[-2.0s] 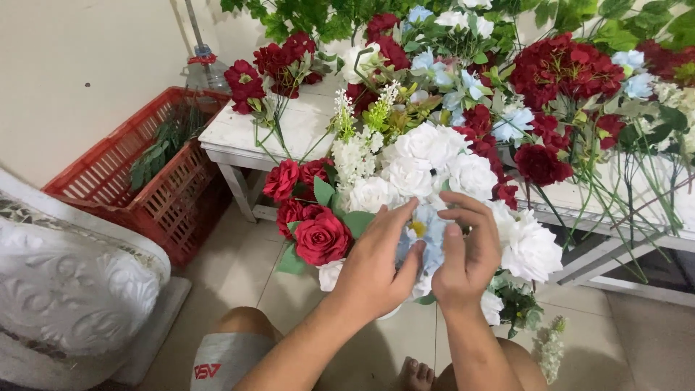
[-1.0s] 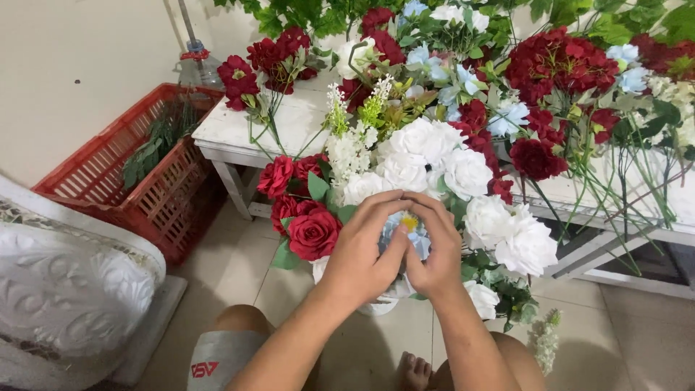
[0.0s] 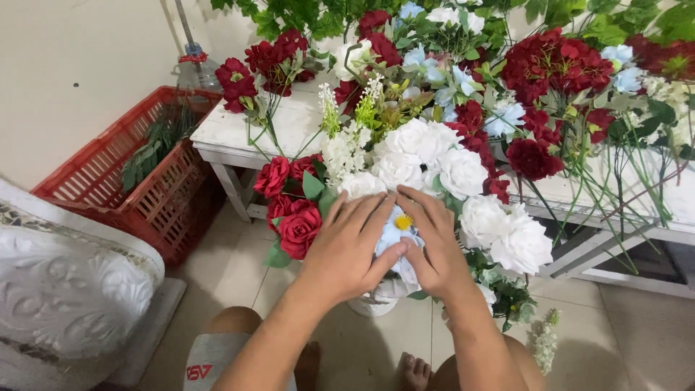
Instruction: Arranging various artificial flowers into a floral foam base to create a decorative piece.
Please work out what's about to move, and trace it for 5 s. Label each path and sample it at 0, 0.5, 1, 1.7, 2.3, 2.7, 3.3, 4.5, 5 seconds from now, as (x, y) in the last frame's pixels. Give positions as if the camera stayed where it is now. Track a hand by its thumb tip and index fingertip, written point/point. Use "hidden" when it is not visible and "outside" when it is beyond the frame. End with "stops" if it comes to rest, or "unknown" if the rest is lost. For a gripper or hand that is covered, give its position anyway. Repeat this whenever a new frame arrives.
left hand: (402, 245)/(395, 196) (394, 247)/(380, 206) (367, 260)/(375, 206) (360, 211)/(377, 188) (363, 211)/(378, 192) (395, 221)/(397, 192) (385, 216)/(385, 194) (371, 209)/(381, 206) (382, 215)/(386, 216)
right hand: (407, 234)/(394, 195) (397, 250)/(401, 205) (442, 252)/(426, 191) (431, 214)/(420, 193) (425, 215)/(420, 198) (406, 217)/(402, 194) (420, 215)/(410, 196) (418, 217)/(407, 211) (410, 219)/(400, 211)

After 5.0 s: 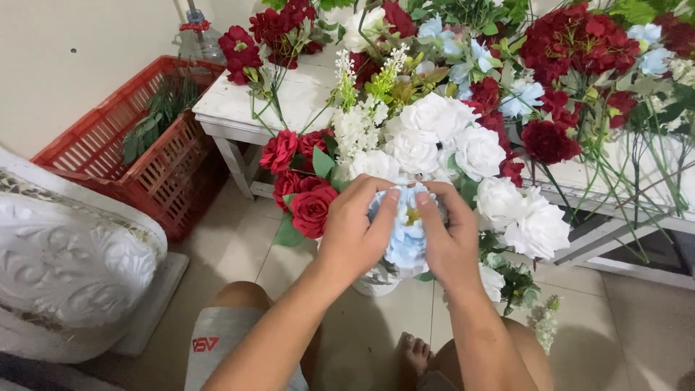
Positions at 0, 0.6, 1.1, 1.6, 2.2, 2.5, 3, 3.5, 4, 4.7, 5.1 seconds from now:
light blue artificial peony: (406, 224) (410, 222) (408, 216) (406, 220) (405, 215) (404, 216) (408, 211) (406, 209) (416, 187) stops
red artificial rose: (313, 207) (313, 207) (313, 207) (313, 207) (313, 207) (313, 207) (313, 207) (313, 207) (313, 207) (333, 203) (334, 193)
left hand: (395, 193)/(399, 195) (400, 197)/(396, 199) (380, 183)/(387, 184) (384, 187)/(374, 174) (387, 188)/(383, 172) (402, 198)/(394, 190) (378, 187)/(394, 180) (381, 197)/(399, 181) (325, 165)/(336, 149) (322, 191)/(332, 181) (316, 176)/(318, 176)
right hand: (422, 199)/(412, 191) (423, 196)/(424, 183) (436, 193)/(433, 186) (446, 194)/(445, 202) (447, 193)/(442, 207) (422, 199)/(427, 221) (440, 192)/(428, 210) (436, 194)/(424, 214) (418, 213)/(415, 210) (359, 195)/(368, 199) (374, 185)/(377, 195)

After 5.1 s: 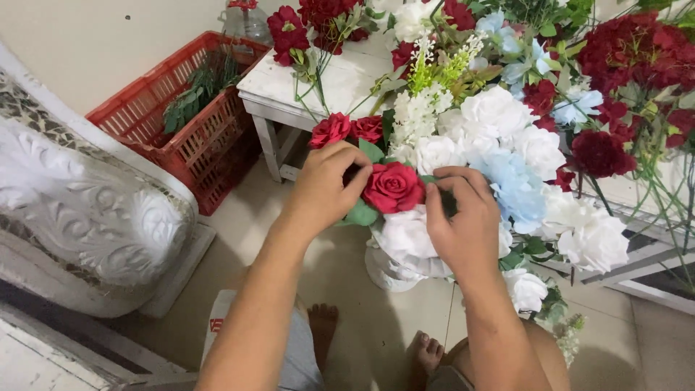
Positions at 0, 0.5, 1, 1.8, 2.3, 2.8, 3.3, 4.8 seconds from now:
light blue artificial peony: (510, 188) (510, 188) (510, 188) (514, 237) (622, 270) stops
red artificial rose: (393, 187) (386, 198) (395, 204) stops
white artificial rose: (536, 152) (536, 152) (536, 152) (536, 152) (554, 151) (541, 156) (545, 153) (539, 151)
left hand: (370, 168)/(371, 167) (370, 186)/(379, 181) (369, 158)/(382, 150) (515, 201)/(524, 163) (518, 133)/(526, 130) (517, 126)/(523, 108) (536, 116)/(550, 100) (515, 154)/(524, 150)
right hand: (429, 184)/(430, 194) (405, 188)/(417, 193) (451, 177)/(436, 170) (500, 190)/(491, 183) (528, 167)/(523, 151) (534, 159)/(548, 139) (553, 163)/(558, 147) (546, 168)/(542, 160)

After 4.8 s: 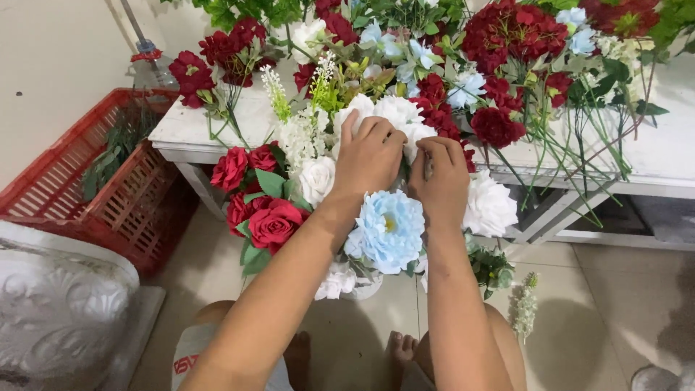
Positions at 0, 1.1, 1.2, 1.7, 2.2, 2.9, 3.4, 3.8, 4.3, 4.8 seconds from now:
white artificial rose: (419, 139) (421, 141) (417, 143) (416, 147) (412, 144) (406, 154) (412, 148) stops
left hand: (396, 146)/(403, 141) (403, 160)/(414, 142) (402, 159)/(409, 147) (403, 159)/(402, 153) (395, 168)/(401, 153) (390, 166)/(397, 160) (396, 173)/(397, 165) (396, 169)/(398, 161) (392, 167)/(397, 154) (395, 183)/(396, 163)
right hand: (421, 154)/(415, 148) (417, 170)/(422, 148) (422, 162)/(419, 151) (422, 163)/(418, 149) (411, 166)/(411, 151) (413, 166)/(409, 160) (394, 186)/(396, 172) (414, 165)/(412, 158) (414, 166)/(412, 160) (411, 172)/(407, 167)

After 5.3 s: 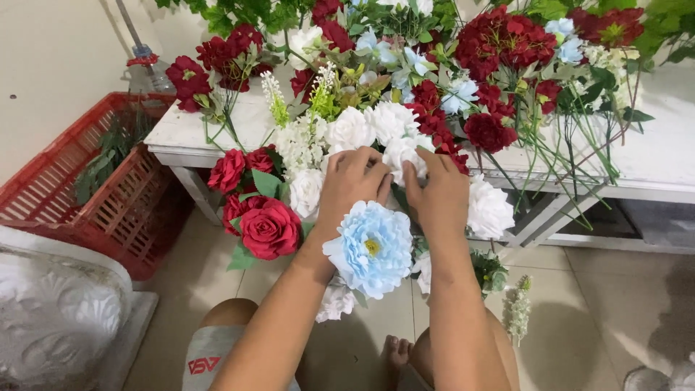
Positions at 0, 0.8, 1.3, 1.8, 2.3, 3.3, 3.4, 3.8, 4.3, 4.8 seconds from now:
left hand: (392, 175)/(388, 173) (382, 167)/(380, 145) (389, 170)/(396, 165) (389, 165)/(388, 166) (398, 177)/(391, 176) (395, 171)/(398, 159) (395, 173)/(398, 164) (392, 177)/(393, 160) (368, 155)/(368, 159) (221, 162)/(222, 136)
right hand: (407, 162)/(417, 150) (409, 164)/(412, 170) (408, 164)/(413, 173) (414, 164)/(414, 175) (418, 163)/(416, 175) (405, 165)/(410, 174) (407, 167)/(409, 174) (402, 169)/(412, 179) (394, 158)/(393, 156) (206, 160)/(205, 141)

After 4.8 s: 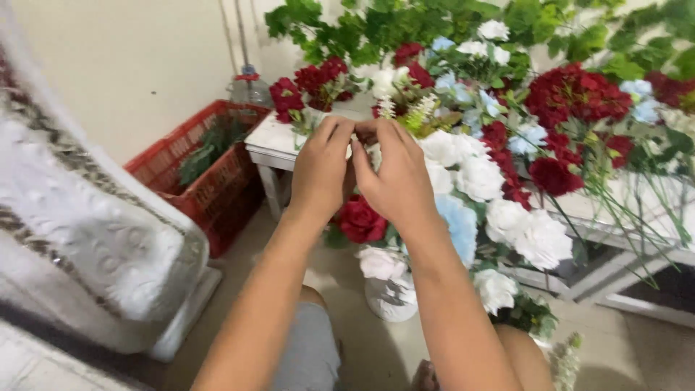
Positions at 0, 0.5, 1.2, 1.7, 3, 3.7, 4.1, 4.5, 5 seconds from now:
dark red flower stem: (290, 109) (286, 102) (281, 93) (287, 99) (282, 99) (282, 18) outside outside outside
left hand: (354, 151)/(361, 132) (257, 104)/(259, 83) (274, 107)/(274, 97) (307, 130)/(303, 134) (306, 136)/(301, 138) (297, 90)/(290, 81) (279, 75)/(283, 69) (274, 66)/(275, 57) (268, 48)/(265, 39)
right hand: (355, 145)/(355, 132) (261, 82)/(264, 73) (285, 88)/(289, 83) (292, 109)/(295, 105) (303, 117)/(309, 116) (292, 75)/(293, 73) (314, 121)/(311, 112) (295, 143)/(304, 128) (284, 104)/(284, 107)

